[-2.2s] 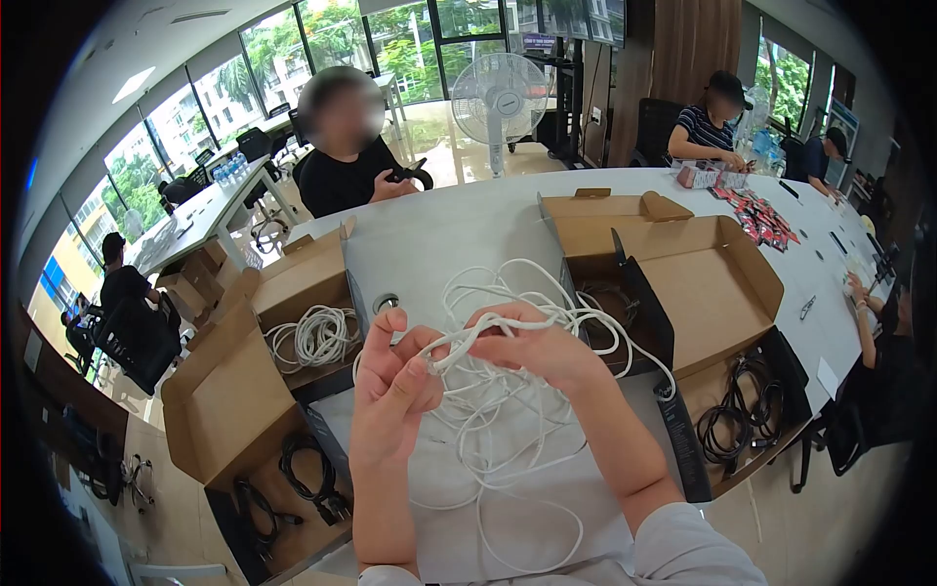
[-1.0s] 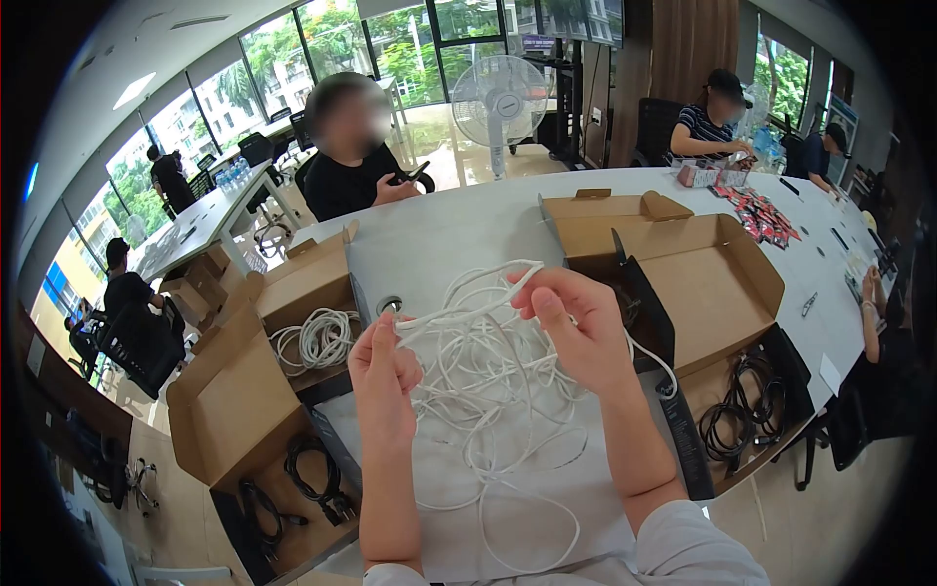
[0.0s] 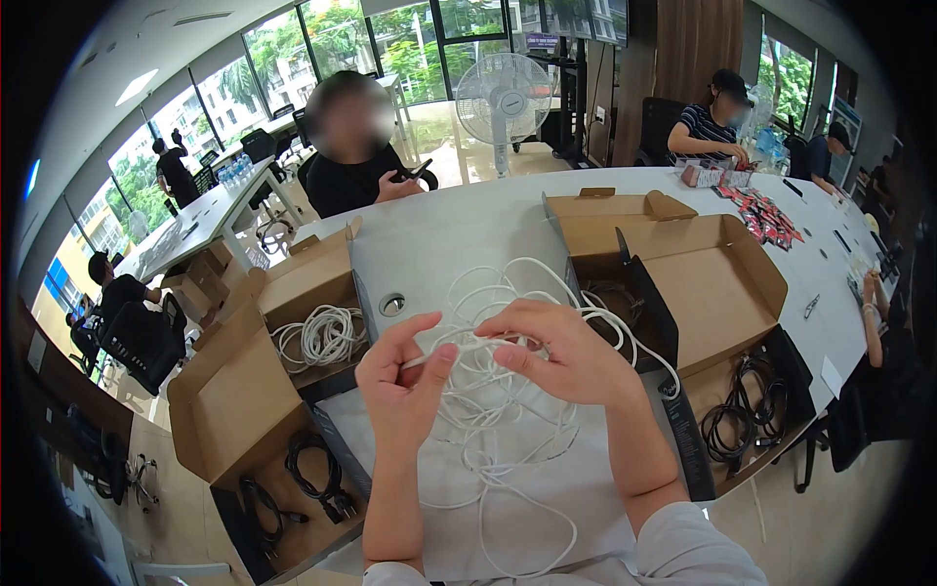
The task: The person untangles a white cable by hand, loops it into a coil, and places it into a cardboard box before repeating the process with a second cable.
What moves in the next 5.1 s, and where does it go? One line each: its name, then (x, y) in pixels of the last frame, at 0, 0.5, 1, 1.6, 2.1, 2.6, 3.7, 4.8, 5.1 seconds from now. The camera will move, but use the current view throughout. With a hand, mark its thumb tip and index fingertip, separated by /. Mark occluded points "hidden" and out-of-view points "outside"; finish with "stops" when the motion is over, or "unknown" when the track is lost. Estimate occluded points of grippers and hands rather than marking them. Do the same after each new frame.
white cable: (468, 343) (494, 320) (502, 306) (481, 346) (486, 381) (416, 362) (471, 387) (552, 413) (509, 388)
left hand: (448, 343)/(432, 316) (478, 349)/(469, 334) (449, 349)/(477, 362) (435, 343)/(427, 300) (267, 337)/(253, 324) (284, 352)/(254, 321) (271, 357)/(230, 328) (487, 403)/(509, 387) (450, 355)/(465, 328)
right hand: (498, 352)/(495, 341) (564, 288)/(547, 302) (573, 263)/(577, 243) (453, 424)/(437, 325) (664, 230)/(676, 208) (624, 333)/(581, 252) (745, 251)/(742, 248) (760, 262)/(755, 236) (705, 251)/(694, 230)

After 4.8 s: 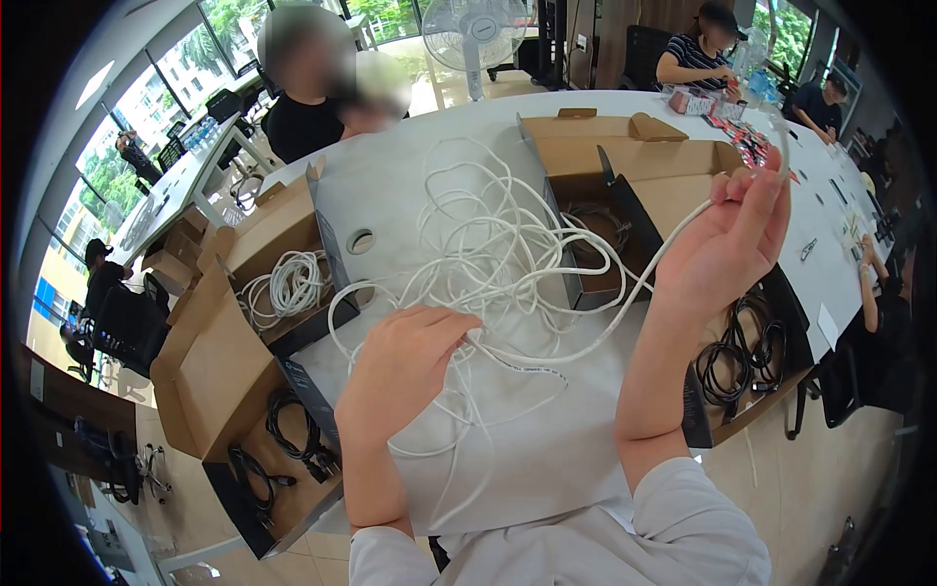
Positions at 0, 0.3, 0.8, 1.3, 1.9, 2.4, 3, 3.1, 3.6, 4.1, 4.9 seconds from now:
white cable: (520, 356) (461, 327) (414, 352) (409, 308) (418, 280) (305, 311) (442, 333) (485, 343) (496, 245) (453, 242) (492, 296)
left hand: (448, 343)/(472, 324) (394, 290)/(404, 256) (368, 279)/(350, 305) (381, 282)/(359, 273) (257, 309)/(293, 306) (175, 341)/(201, 316) (374, 431)/(423, 391) (387, 437)/(435, 383) (447, 323)/(440, 273) (351, 270)/(432, 284) (422, 271)/(430, 270)
right hand: (776, 179)/(766, 148) (706, 158)/(691, 133) (479, 265)/(484, 215) (459, 307)/(446, 267) (571, 186)/(572, 187) (561, 199)/(561, 178) (484, 236)/(478, 216) (508, 187)/(494, 183) (591, 167)/(558, 182) (538, 199)/(500, 189) (736, 234)/(607, 156)

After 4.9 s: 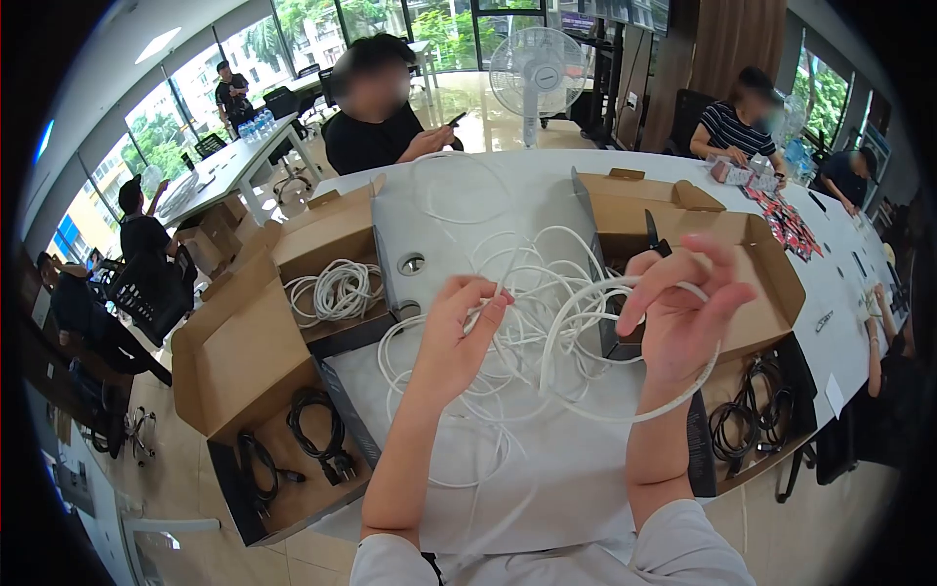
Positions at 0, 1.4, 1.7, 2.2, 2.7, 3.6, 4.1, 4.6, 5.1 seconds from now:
white cable: (568, 330) (508, 325) (508, 321) (499, 299) (492, 304) (486, 308) (453, 289) (420, 305) (412, 307)
left hand: (498, 301)/(502, 302) (480, 330)/(492, 318) (479, 321)/(494, 308) (474, 313)/(486, 324) (454, 294)/(470, 331) (453, 322)/(448, 362) (387, 285)/(421, 318) (358, 279)/(390, 303) (342, 284)/(373, 307)
right hand: (762, 299)/(678, 231) (574, 322)/(520, 324) (540, 359)/(523, 300) (549, 287)/(539, 276) (547, 290)/(536, 286) (635, 262)/(603, 263) (586, 274)/(544, 261) (514, 338)/(499, 286) (512, 316)/(506, 276)

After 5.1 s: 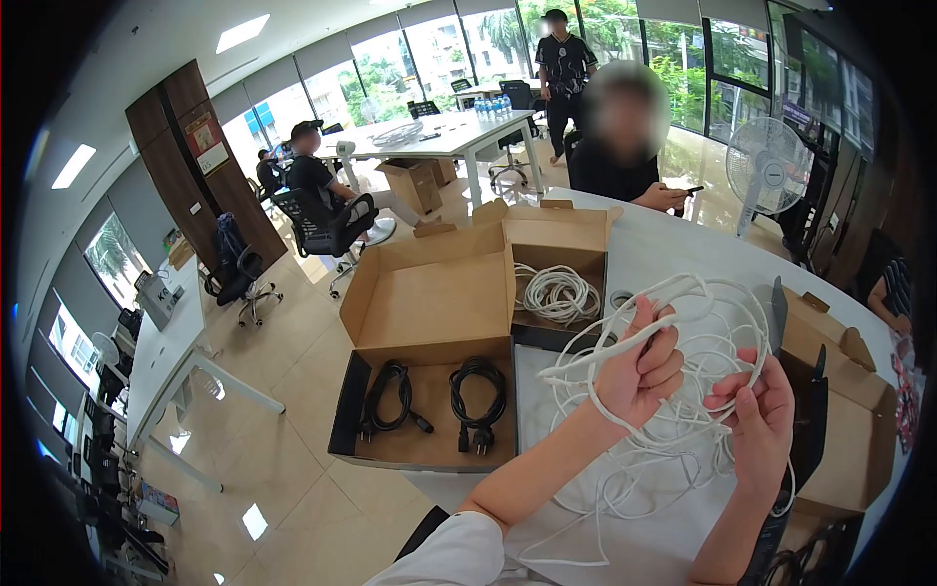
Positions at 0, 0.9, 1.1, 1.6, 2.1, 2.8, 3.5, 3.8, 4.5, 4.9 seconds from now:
white cable: (681, 344) (639, 334) (667, 335) (721, 339) (727, 335) (741, 333) (725, 368) (719, 363) (701, 344) (684, 323)
left hand: (636, 299)/(658, 330) (625, 303)/(640, 310) (648, 317)/(663, 325) (680, 328)/(702, 334) (683, 326)/(690, 354) (685, 325)/(696, 342) (685, 333)/(693, 368) (651, 314)/(660, 362) (614, 291)/(619, 329) (609, 291)/(629, 334)
right hand: (743, 384)/(744, 352) (652, 430)/(672, 390) (671, 420)/(694, 395) (678, 406)/(704, 398) (672, 424)/(697, 409) (678, 416)/(707, 407) (803, 357)/(792, 355) (853, 367)/(844, 363) (854, 372)/(850, 354) (822, 352)/(824, 326)

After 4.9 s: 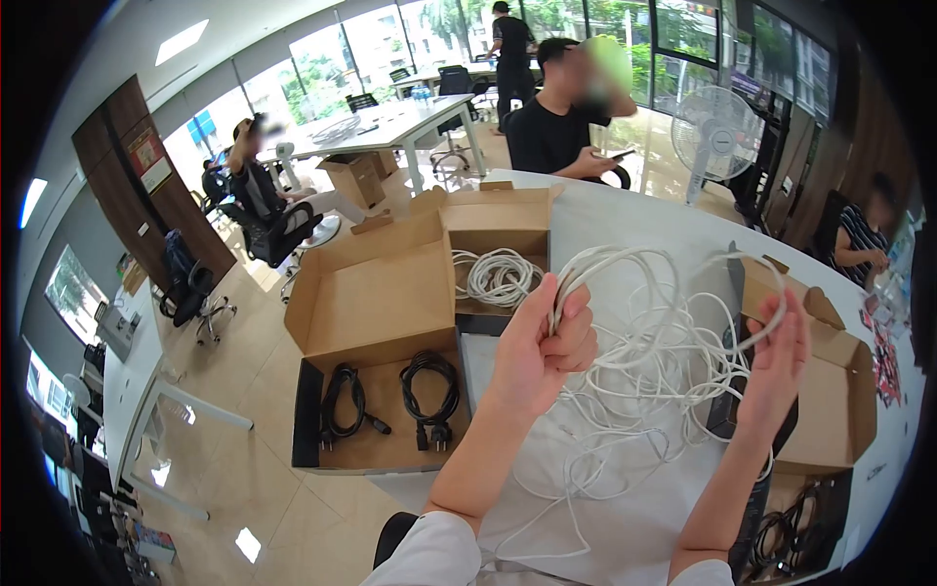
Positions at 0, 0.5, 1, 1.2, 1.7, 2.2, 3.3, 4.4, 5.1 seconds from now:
white cable: (630, 300) (626, 315) (620, 294) (599, 288) (631, 298) (667, 335) (645, 360) (657, 354) (660, 332)
left hand: (540, 274)/(566, 318) (583, 296)/(600, 339) (604, 333)/(627, 336) (645, 353)/(635, 345) (659, 343)/(638, 344) (671, 355)/(656, 357) (680, 417)/(657, 398) (625, 307)/(633, 357) (610, 300)/(635, 340)
right hand: (787, 319)/(787, 291) (671, 369)/(677, 375) (591, 406)/(586, 393) (592, 426)/(586, 407) (633, 396)/(649, 385) (637, 414)/(676, 400) (664, 398)/(670, 357) (704, 330)/(686, 371) (716, 329)/(687, 350)

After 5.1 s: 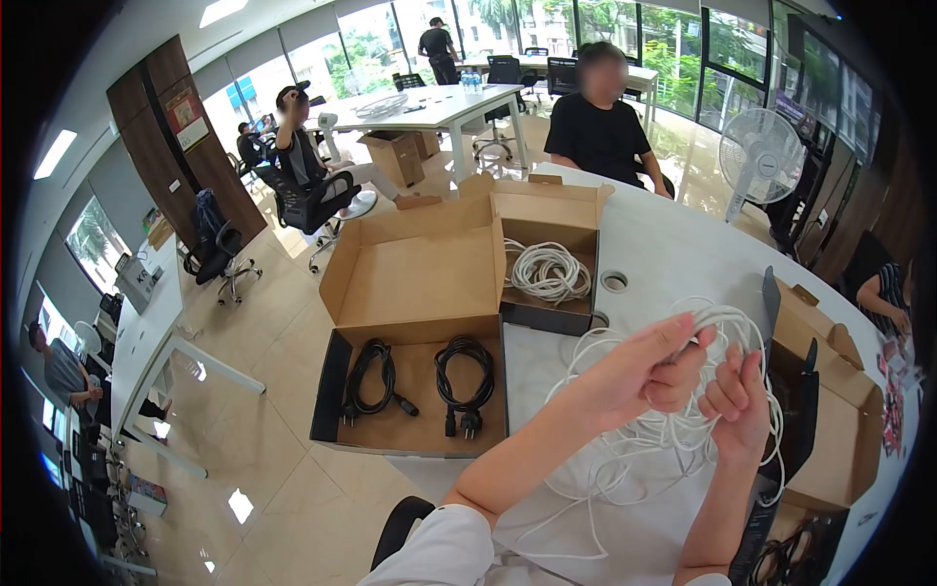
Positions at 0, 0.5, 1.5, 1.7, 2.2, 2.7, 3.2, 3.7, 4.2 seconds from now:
white cable: (717, 344) (725, 336) (716, 372) (725, 387) (708, 392) (715, 383) (717, 392) (730, 399) (734, 422)
left hand: (682, 308)/(700, 349) (691, 320)/(702, 348) (674, 339)/(655, 389) (690, 382)/(676, 427) (674, 349)/(655, 409) (705, 381)/(679, 412) (724, 400)/(679, 424) (716, 389)/(664, 419) (725, 421)/(673, 431)
right hand: (762, 349)/(736, 366) (789, 344)/(764, 382) (775, 374)/(736, 409) (770, 367)/(726, 398) (764, 393)/(708, 421) (783, 369)/(735, 401) (781, 379)/(741, 400) (784, 378)/(747, 403) (783, 396)/(764, 416)

